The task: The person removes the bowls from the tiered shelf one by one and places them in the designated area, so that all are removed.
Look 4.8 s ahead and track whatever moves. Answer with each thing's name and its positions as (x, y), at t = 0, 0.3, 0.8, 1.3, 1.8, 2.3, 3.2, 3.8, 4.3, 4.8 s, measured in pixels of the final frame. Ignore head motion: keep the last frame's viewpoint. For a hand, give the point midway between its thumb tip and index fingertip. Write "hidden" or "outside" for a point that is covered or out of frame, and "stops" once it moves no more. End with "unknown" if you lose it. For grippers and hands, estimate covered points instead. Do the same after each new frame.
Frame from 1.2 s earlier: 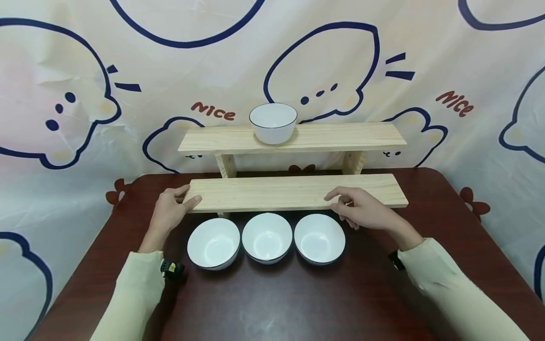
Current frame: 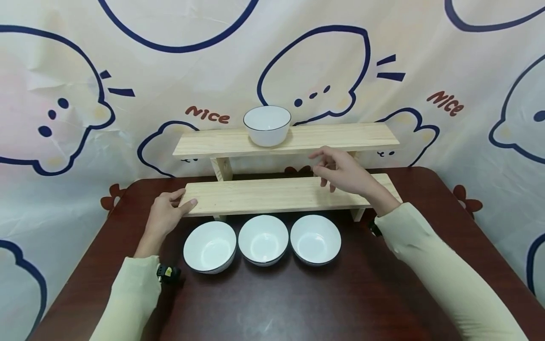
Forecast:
right hand: (305, 163) (303, 155) (300, 138) (294, 127) (287, 119) (275, 118) (274, 126) (273, 128) (275, 128) (282, 129)

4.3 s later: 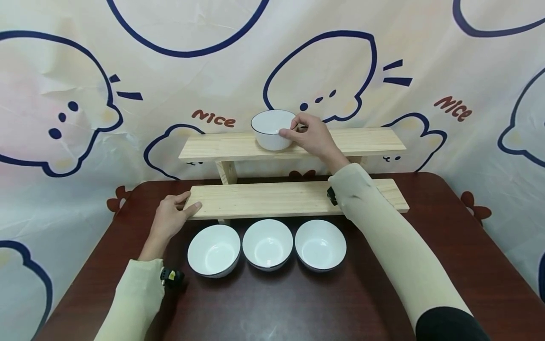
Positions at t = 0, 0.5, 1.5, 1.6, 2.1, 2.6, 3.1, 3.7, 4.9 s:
white bowl with dark rim: (274, 130) (281, 130) (294, 142) (296, 143) (307, 148) (319, 159) (333, 171) (345, 183) (360, 209)
right hand: (281, 132) (287, 133) (305, 148) (307, 149) (320, 156) (331, 169) (344, 182) (356, 193) (375, 217)

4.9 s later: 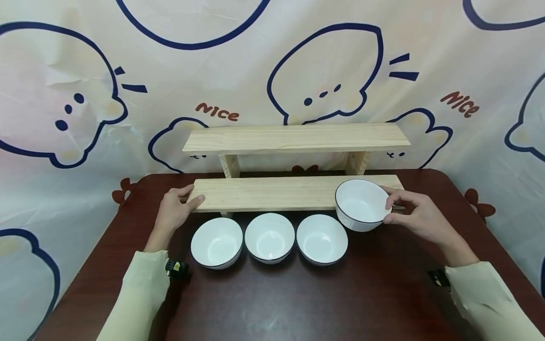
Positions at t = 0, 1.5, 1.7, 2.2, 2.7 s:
white bowl with dark rim: (363, 205) (375, 228) (374, 231) (374, 234) (373, 236)
right hand: (377, 212) (389, 236) (389, 238) (389, 244) (389, 248)

